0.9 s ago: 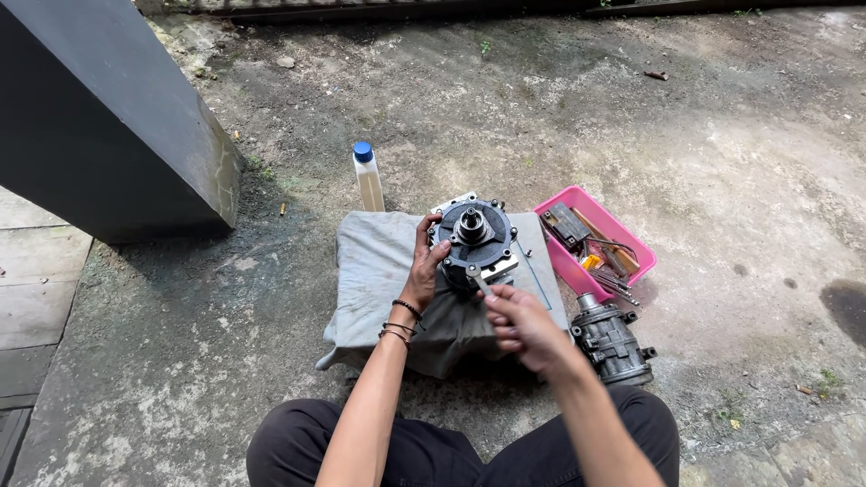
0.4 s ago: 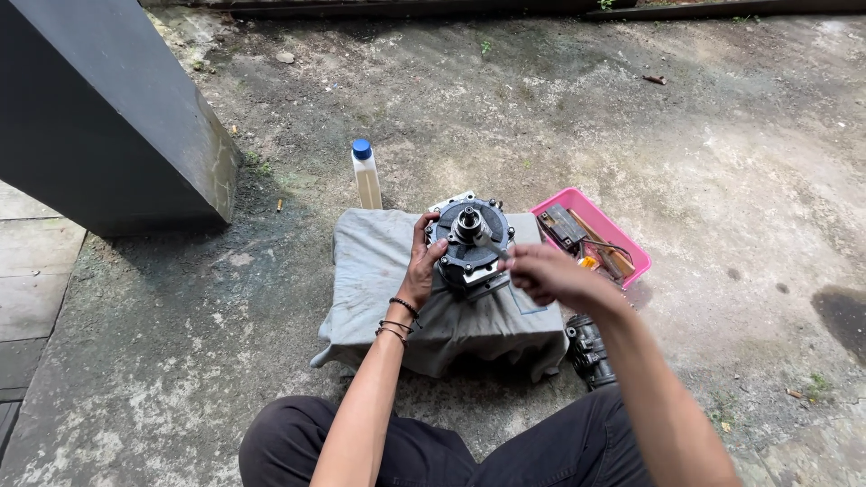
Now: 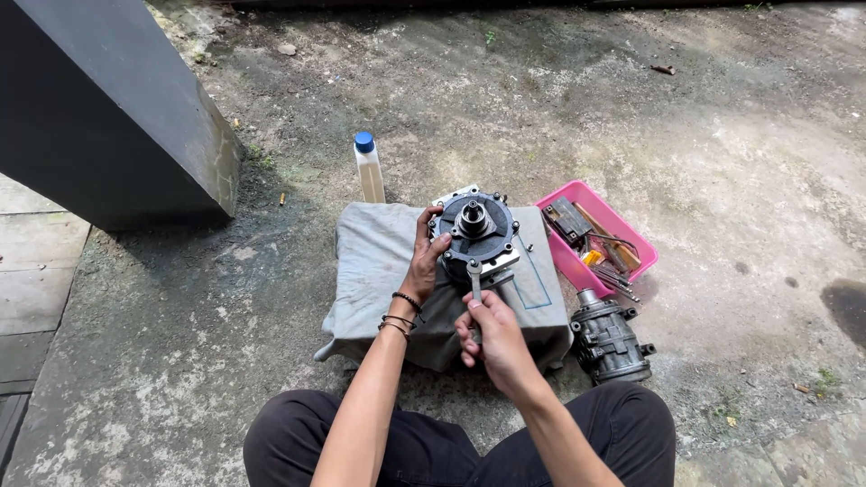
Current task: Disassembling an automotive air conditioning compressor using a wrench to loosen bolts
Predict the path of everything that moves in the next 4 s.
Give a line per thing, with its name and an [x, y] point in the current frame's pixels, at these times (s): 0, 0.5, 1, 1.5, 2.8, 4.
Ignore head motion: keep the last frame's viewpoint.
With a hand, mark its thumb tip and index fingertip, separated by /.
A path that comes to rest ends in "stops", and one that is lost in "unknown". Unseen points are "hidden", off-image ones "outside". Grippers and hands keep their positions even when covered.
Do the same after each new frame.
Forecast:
silver metal wrench: [476, 294] [452, 290] [472, 291] [498, 284] [488, 282] [462, 290]
right hand: [473, 301]/[466, 296] [444, 292]/[442, 286] [466, 297]/[464, 291] [501, 286]/[487, 284] [491, 280]/[481, 280] [459, 294]/[455, 285]

